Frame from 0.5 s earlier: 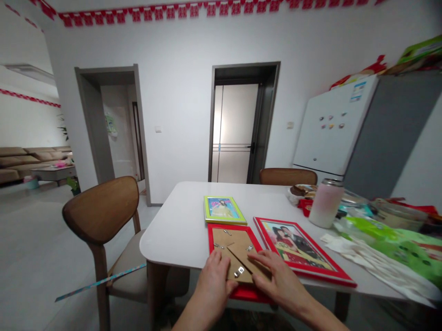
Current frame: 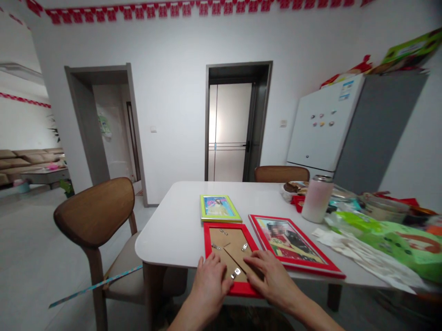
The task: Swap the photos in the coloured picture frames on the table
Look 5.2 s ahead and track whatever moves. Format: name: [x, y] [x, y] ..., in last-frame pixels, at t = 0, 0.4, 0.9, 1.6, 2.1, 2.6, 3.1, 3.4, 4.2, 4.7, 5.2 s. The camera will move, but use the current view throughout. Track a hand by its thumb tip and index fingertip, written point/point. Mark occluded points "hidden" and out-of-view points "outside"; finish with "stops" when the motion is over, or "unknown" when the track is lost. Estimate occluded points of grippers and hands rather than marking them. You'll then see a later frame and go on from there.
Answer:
red picture frame: [235, 257] [235, 258] [235, 258] [233, 255] [233, 258] [231, 259] [232, 265] [232, 268] [242, 230] [294, 229] [285, 234]
brown backing board with stand: [234, 255] [235, 257] [235, 257] [233, 253] [231, 256] [231, 258] [232, 266] [232, 267] hidden hidden hidden
left hand: [233, 281]/[231, 275] [239, 297]/[229, 277] [239, 296]/[228, 269] [237, 293]/[227, 275] [236, 301]/[226, 275] [235, 300]/[226, 273] [237, 313]/[224, 272] [239, 317]/[224, 273] [249, 253]/[242, 245] [275, 248]/[274, 236] [256, 248]/[249, 233]
right hand: [250, 271]/[243, 260] [247, 249]/[245, 253] [251, 253]/[245, 254] [241, 282]/[232, 284] [228, 257]/[220, 254] [216, 253]/[214, 258] [223, 233]/[224, 237] [225, 229]/[226, 234] [245, 255]/[232, 250] unknown

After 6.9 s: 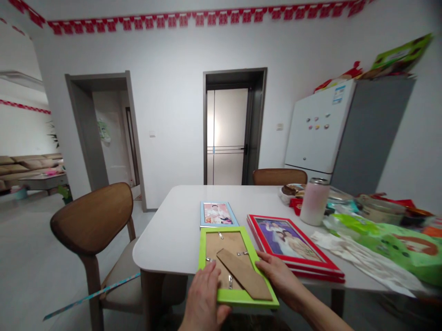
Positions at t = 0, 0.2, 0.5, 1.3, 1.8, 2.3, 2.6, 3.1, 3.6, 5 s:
green picture frame: [233, 263] [228, 262] [226, 263] [224, 262] [221, 260] [222, 261] [221, 261] [223, 265] [223, 265] [230, 262]
brown backing board with stand: [232, 262] [226, 261] [224, 262] [221, 263] [217, 260] [217, 259] [216, 259] [216, 262] [219, 263] [184, 247]
left hand: [221, 310]/[224, 270] [221, 311]/[223, 269] [222, 311]/[224, 287] [222, 303]/[220, 279] [223, 304]/[219, 285] [222, 302]/[220, 276] [222, 305]/[220, 280] [223, 309]/[220, 281] [224, 307]/[221, 284] [172, 251]/[169, 241]
right hand: [254, 263]/[241, 251] [251, 262]/[240, 253] [248, 265]/[240, 254] [237, 250]/[235, 253] [230, 287]/[220, 287] [221, 280]/[216, 285] [209, 257]/[207, 263] [215, 239]/[213, 245] [216, 237]/[213, 237] [233, 254]/[230, 247]

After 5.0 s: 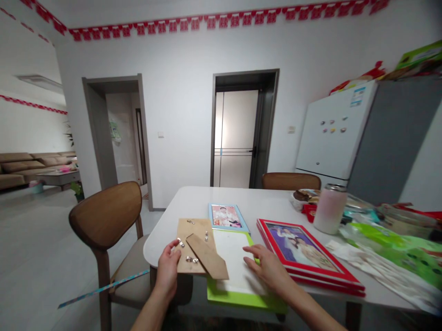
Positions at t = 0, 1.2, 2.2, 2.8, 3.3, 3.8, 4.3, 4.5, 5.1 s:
brown backing board with stand: [197, 246] [175, 250] stops
photo of woman in yellow gown: [236, 261] [237, 263] [202, 256] [204, 259] [205, 259] [206, 241] [237, 250] [244, 262] [240, 262]
left hand: [183, 249]/[179, 240] [231, 289]/[227, 267] [187, 270]/[182, 250] [185, 278]/[184, 260] [200, 292]/[207, 265] [198, 260]/[206, 245] [222, 258]/[215, 242] [222, 275]/[216, 253] [236, 299]/[231, 279]
right hand: [244, 257]/[240, 249] [263, 271]/[259, 250] [264, 268]/[260, 256] [262, 271]/[261, 265] [262, 270]/[261, 266] [257, 265]/[253, 254] [251, 247]/[245, 236] [254, 251]/[246, 240] [249, 247]/[244, 245]

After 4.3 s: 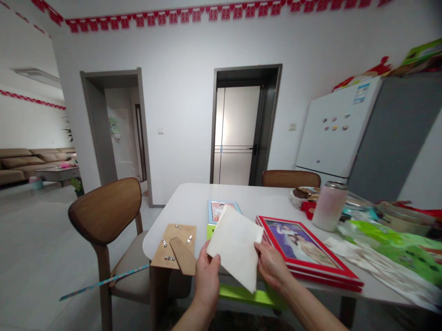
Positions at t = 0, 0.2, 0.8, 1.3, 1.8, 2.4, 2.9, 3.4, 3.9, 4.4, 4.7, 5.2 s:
green picture frame: [239, 291] [239, 291] [239, 291] [239, 291] [239, 291] [239, 291] [239, 291] [239, 261] stops
brown backing board with stand: [175, 246] [175, 246] [175, 246] [175, 246] [175, 245] [199, 245] [242, 256] [240, 258] [238, 260] [240, 256] [239, 256] [237, 258]
photo of woman in yellow gown: [236, 246] [242, 258] [238, 258] [236, 259] [239, 255] [239, 255] hidden hidden hidden hidden hidden hidden
left hand: [221, 254]/[214, 238] [221, 271]/[215, 249] [234, 295]/[230, 274] [243, 297]/[229, 267] [182, 278]/[181, 248] [197, 272]/[195, 249] [230, 278]/[233, 273] [240, 303]/[231, 270] [241, 302]/[232, 271] [239, 301]/[229, 266] [239, 303]/[230, 267] [238, 305]/[230, 271]
right hand: [250, 243]/[244, 233] [253, 248]/[245, 237] [248, 243]/[243, 241] [244, 253]/[242, 249] [211, 260]/[208, 251] [219, 267]/[209, 248] [257, 283]/[247, 267] [248, 256]/[245, 255] [253, 258]/[248, 256] [246, 296]/[235, 286] [248, 302]/[242, 292] [225, 261]/[221, 263]

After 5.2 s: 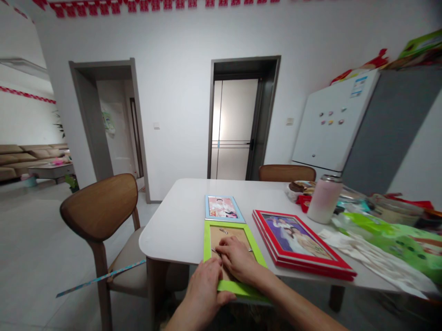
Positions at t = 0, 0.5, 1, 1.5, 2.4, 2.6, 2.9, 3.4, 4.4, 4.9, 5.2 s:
green picture frame: [233, 256] [233, 260] [231, 260] [234, 261] [299, 221] [299, 229] [295, 232] stops
photo of woman in yellow gown: hidden hidden hidden hidden [297, 220] [297, 228] stops
light blue picture frame: [223, 208] [223, 208] [223, 208] [223, 208] [223, 208] [223, 208] [223, 208] [224, 209] [217, 217] [223, 243] [224, 247]
brown backing board with stand: hidden hidden hidden hidden hidden hidden hidden hidden [228, 220] [228, 242] [226, 246]
left hand: [234, 297]/[227, 264] [232, 302]/[223, 265] [233, 306]/[223, 268] [247, 320]/[239, 277] [282, 240]/[274, 223] [287, 250]/[280, 234] [264, 247]/[253, 231] [224, 246]/[219, 230] [225, 232]/[214, 220] unknown
right hand: [221, 254]/[217, 256] [222, 244]/[218, 245] [222, 230]/[225, 233] [229, 227]/[229, 230] [325, 225]/[314, 214] [325, 232]/[314, 223] [304, 221]/[298, 214] [222, 223]/[221, 217] [225, 258]/[230, 229] [240, 287]/[230, 263] [245, 273]/[232, 255]

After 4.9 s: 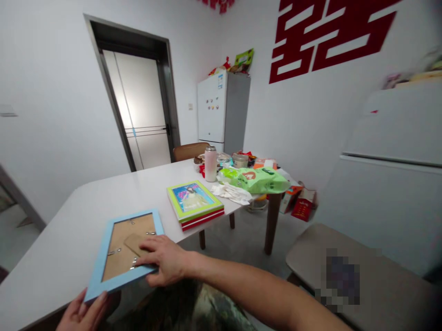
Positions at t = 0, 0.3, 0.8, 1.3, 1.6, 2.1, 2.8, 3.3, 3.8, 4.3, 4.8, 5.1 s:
light blue picture frame: [128, 248] [131, 251] [136, 252] [132, 253] [131, 253] [128, 255] [126, 256] [124, 254] [136, 264] [140, 248] [140, 242] [138, 240]
brown backing board with stand: [131, 246] [123, 252] [125, 255] [120, 257] [122, 255] [119, 256] [126, 255] [123, 253] [98, 249] [49, 290] [29, 301] [29, 301]
couple photo with cream back: hidden hidden hidden hidden hidden hidden hidden hidden hidden [137, 248] [142, 239] [131, 227]
right hand: [148, 283]/[135, 266] [149, 266]/[136, 257] [155, 236]/[153, 238] [142, 247]/[137, 248] [136, 273]/[129, 279] [114, 261]/[111, 265] [125, 232]/[127, 226] [138, 260]/[137, 248] [118, 249]/[114, 247] [156, 237]/[156, 226] [154, 226]/[156, 211] [146, 228]/[151, 208]

